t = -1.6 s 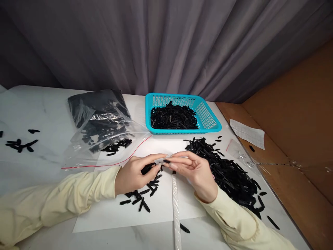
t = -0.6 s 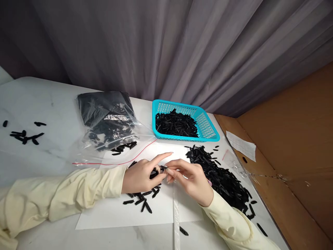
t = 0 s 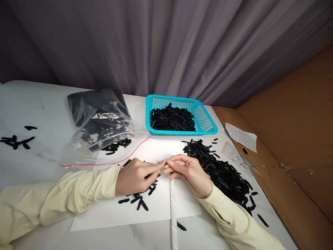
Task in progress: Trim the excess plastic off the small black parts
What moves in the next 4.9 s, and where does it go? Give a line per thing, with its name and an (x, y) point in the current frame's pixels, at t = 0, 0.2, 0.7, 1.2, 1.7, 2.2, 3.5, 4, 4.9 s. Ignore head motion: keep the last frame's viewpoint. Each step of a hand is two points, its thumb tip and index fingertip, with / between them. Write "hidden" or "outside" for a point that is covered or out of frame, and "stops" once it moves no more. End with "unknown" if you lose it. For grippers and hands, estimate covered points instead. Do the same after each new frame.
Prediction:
handful of black plastic parts: (148, 176) (148, 174) (148, 171) (147, 171) (145, 174) (144, 174) (145, 164) (144, 163) (146, 170)
left hand: (158, 169)/(168, 162) (158, 168)/(169, 162) (161, 170)/(171, 160) (159, 169)/(170, 156) (160, 171)/(171, 164) (159, 171)/(170, 163) (153, 149)/(163, 144) (155, 150)/(163, 145) (156, 157)/(166, 150)
right hand: (169, 162)/(168, 163) (170, 162)/(170, 164) (169, 164)/(163, 165) (167, 171)/(160, 164) (170, 163)/(170, 165) (170, 160)/(171, 163) (176, 128)/(175, 128) (153, 160)/(155, 170) (162, 165)/(157, 166)

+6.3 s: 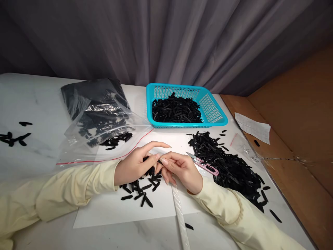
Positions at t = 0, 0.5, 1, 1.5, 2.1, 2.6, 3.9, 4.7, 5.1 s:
small black plastic part: (159, 160) (158, 162) (159, 165) (159, 165) (160, 166) (160, 162) (172, 143) hidden hidden
handful of black plastic parts: (148, 167) (148, 168) (147, 161) (147, 161) (147, 163) (143, 163) (143, 158) stops
left hand: (161, 155)/(169, 148) (160, 155)/(169, 148) (160, 157)/(169, 149) (160, 158)/(169, 149) (160, 159)/(170, 150) (156, 154)/(164, 144) (158, 151)/(163, 142) (159, 152)/(167, 146) (158, 155)/(168, 152)
right hand: (162, 159)/(159, 168) (160, 161)/(156, 168) (161, 162)/(157, 170) (160, 162)/(157, 172) (160, 163)/(158, 172) (165, 162)/(159, 164) (175, 144)/(177, 141) (162, 160)/(157, 169) (171, 153)/(167, 165)

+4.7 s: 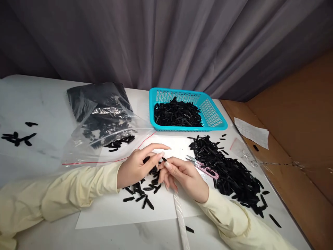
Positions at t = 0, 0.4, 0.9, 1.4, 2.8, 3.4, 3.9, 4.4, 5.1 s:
white-wrapped craft knife: (180, 213) (180, 213) (180, 213) (180, 213) (180, 213) (181, 217) (236, 192) (250, 184) (222, 163)
small black plastic part: (164, 160) (168, 156) (170, 156) (168, 156) (166, 166) hidden hidden hidden (161, 162)
handful of black plastic parts: (147, 160) (147, 163) (146, 163) (145, 163) (146, 168) (146, 166) hidden hidden hidden
left hand: (161, 155)/(169, 149) (161, 158)/(170, 155) (161, 158)/(170, 154) (160, 159)/(171, 154) (161, 163)/(159, 175) (161, 159)/(155, 175) (159, 158)/(154, 174) stops
right hand: (164, 163)/(159, 171) (173, 156)/(168, 168) (174, 155)/(171, 167) (174, 159)/(168, 164) (167, 167)/(168, 179) (188, 198)/(174, 195) (189, 176)/(190, 184) (189, 182)/(188, 185) (169, 162)/(170, 168)

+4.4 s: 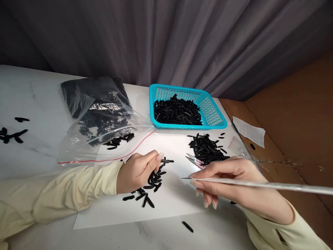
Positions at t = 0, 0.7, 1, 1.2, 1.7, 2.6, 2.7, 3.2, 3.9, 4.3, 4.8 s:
white-wrapped craft knife: (255, 184) (227, 163) (224, 161) (223, 160) (231, 173) (182, 209) (183, 210) (203, 204) (241, 181) (238, 180) (237, 188)
left hand: (158, 156)/(154, 171) (159, 156)/(155, 171) (159, 156)/(156, 170) (159, 156)/(155, 171) (159, 156)/(155, 170) (159, 152)/(153, 165) (159, 151)/(153, 165) (159, 150)/(154, 164) (159, 151)/(157, 165) stops
right hand: (192, 181)/(190, 184) (171, 161)/(172, 167) (170, 161)/(168, 164) (170, 162)/(168, 163) (169, 161)/(168, 168) (166, 166)/(160, 166) (166, 165)/(159, 166) (168, 159)/(162, 159) (173, 159)/(174, 168) (172, 159)/(173, 168) (172, 160)/(171, 167)

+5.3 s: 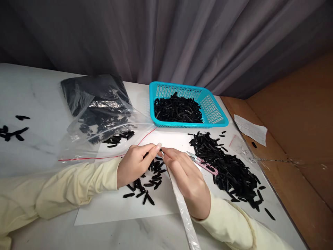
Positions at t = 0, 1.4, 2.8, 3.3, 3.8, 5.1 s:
white-wrapped craft knife: (182, 205) (240, 186) (210, 200) (178, 208) (242, 171) (241, 183)
small black plastic part: (161, 150) (163, 153) (161, 155) (160, 154) (163, 153) (163, 157)
left hand: (159, 147)/(151, 161) (159, 150)/(157, 163) (160, 150)/(156, 164) (160, 148)/(154, 164) (159, 150)/(157, 164) (165, 149)/(151, 165)
right hand: (169, 164)/(159, 161) (172, 158)/(171, 164) (169, 161)/(162, 164) (168, 165)/(159, 162) (173, 155)/(174, 162) (174, 163)/(169, 165)

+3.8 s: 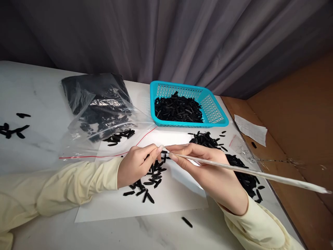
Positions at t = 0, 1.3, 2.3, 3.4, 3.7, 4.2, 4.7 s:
white-wrapped craft knife: (242, 170) (241, 182) (195, 204) (223, 144) (212, 140) (213, 140) (195, 140)
small black plastic part: (164, 152) (163, 156) (161, 155) (165, 159) stops
left hand: (160, 149)/(158, 163) (165, 148)/(151, 164) (162, 150)/(148, 158) (166, 156)/(154, 171) (166, 159)/(157, 177) stops
right hand: (174, 154)/(174, 161) (174, 162)/(169, 164) (169, 164)/(160, 160) (174, 157)/(178, 161) (171, 159)/(178, 165) stops

